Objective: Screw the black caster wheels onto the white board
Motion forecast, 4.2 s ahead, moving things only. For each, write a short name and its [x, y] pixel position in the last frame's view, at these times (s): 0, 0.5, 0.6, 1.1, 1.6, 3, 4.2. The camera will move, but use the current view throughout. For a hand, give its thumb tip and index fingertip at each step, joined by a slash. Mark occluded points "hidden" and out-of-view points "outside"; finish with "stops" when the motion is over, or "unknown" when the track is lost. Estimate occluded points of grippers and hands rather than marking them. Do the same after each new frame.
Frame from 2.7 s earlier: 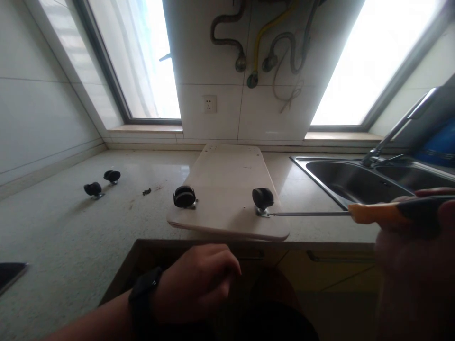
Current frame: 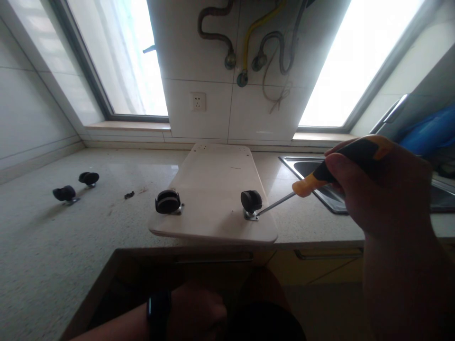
orange and black screwdriver: hidden [307, 184] [303, 183] [279, 180] [278, 171] [284, 174] [277, 174]
left hand: [214, 331]/[215, 333] [214, 333]/[214, 334] [214, 334]/[215, 333] [222, 333]/[218, 334] [241, 246]/[254, 244] [281, 197]/[282, 203] [281, 197]/[275, 197]

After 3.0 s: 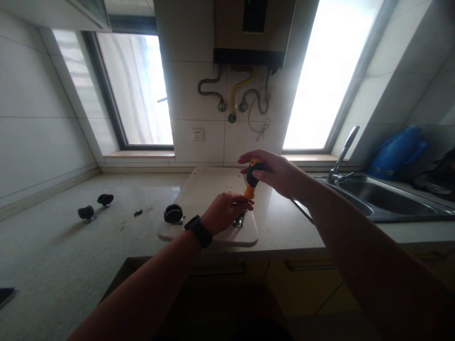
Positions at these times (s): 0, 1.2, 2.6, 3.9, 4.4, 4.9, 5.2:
right hand: [251, 174]/[243, 158] [248, 175]/[238, 148] [248, 175]/[239, 155] [248, 171]/[239, 155] [241, 169]/[252, 163] [241, 174]/[245, 160] [240, 170]/[249, 162]

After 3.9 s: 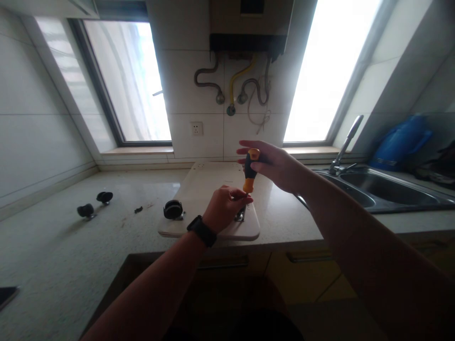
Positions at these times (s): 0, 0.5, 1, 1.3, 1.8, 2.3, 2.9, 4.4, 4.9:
orange and black screwdriver: [249, 183] [252, 183] [250, 182] [250, 183] [248, 183] [248, 182] [252, 178] [284, 211] [284, 203]
black caster wheel: [240, 213] [240, 213] [240, 213] [240, 213] [240, 213] [240, 213] [238, 204] [242, 208] [242, 208]
left hand: [254, 198]/[251, 200] [256, 201]/[252, 197] [253, 200]/[253, 197] [255, 200]/[250, 200] [254, 199]/[249, 200] [252, 200]/[249, 202] [248, 214]/[248, 192] [236, 250]/[235, 211] [233, 243]/[234, 215]
right hand: [248, 164]/[239, 147] [242, 162]/[253, 156] [242, 166]/[246, 152] [240, 162]/[250, 154] [243, 166]/[245, 151] [239, 167]/[247, 150] [247, 155]/[251, 138] [262, 187]/[265, 183] unknown

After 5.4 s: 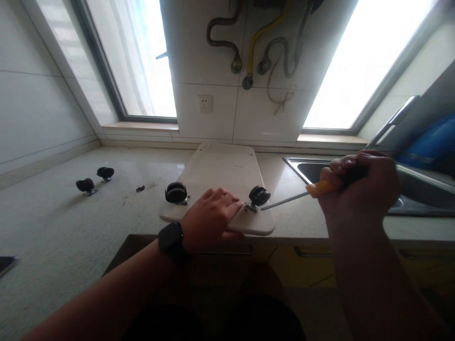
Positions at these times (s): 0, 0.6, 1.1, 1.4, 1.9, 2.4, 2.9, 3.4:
orange and black screwdriver: [318, 189] [264, 185] [265, 180] [264, 174] [261, 167] [263, 164] [259, 164] [254, 166]
left hand: [244, 236]/[244, 206] [230, 232]/[235, 207] [230, 233]/[236, 207] [231, 233]/[236, 208] [230, 234]/[235, 209] [232, 232]/[234, 207] stops
right hand: [354, 159]/[365, 165] [271, 140]/[283, 146] [274, 135]/[284, 138] [265, 128]/[272, 130] [259, 129]/[263, 125] [262, 134]/[269, 130] [253, 139]/[261, 139] [247, 141]/[255, 141]

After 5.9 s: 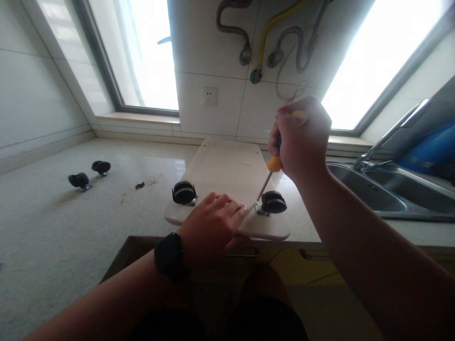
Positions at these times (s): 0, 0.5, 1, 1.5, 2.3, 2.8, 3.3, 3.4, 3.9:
orange and black screwdriver: [275, 163] [269, 166] [247, 165] [201, 157] [250, 159] [253, 159] [251, 160] stops
right hand: [273, 109]/[284, 113] [263, 115]/[274, 118] [224, 138]/[228, 139] [191, 160]/[194, 155] [232, 122]/[237, 126] [239, 125]/[246, 130] [239, 125]/[244, 131] stops

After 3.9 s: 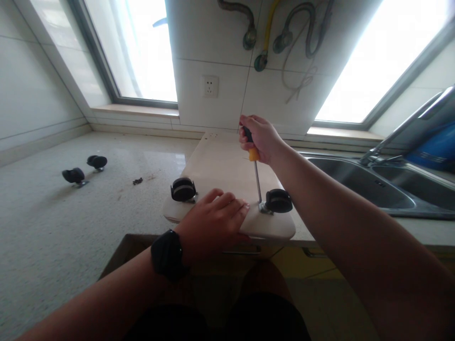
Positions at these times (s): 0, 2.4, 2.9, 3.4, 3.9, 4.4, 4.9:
orange and black screwdriver: [253, 154] hidden hidden [289, 177] stops
small dark screw: hidden hidden hidden [135, 182] [177, 157] [249, 176] [262, 172]
left hand: [249, 236]/[249, 208] [111, 142]/[124, 146] [129, 183]/[130, 181] [137, 183]/[135, 184] [177, 154]/[172, 155] [249, 173]/[247, 164] [262, 172]/[263, 168]

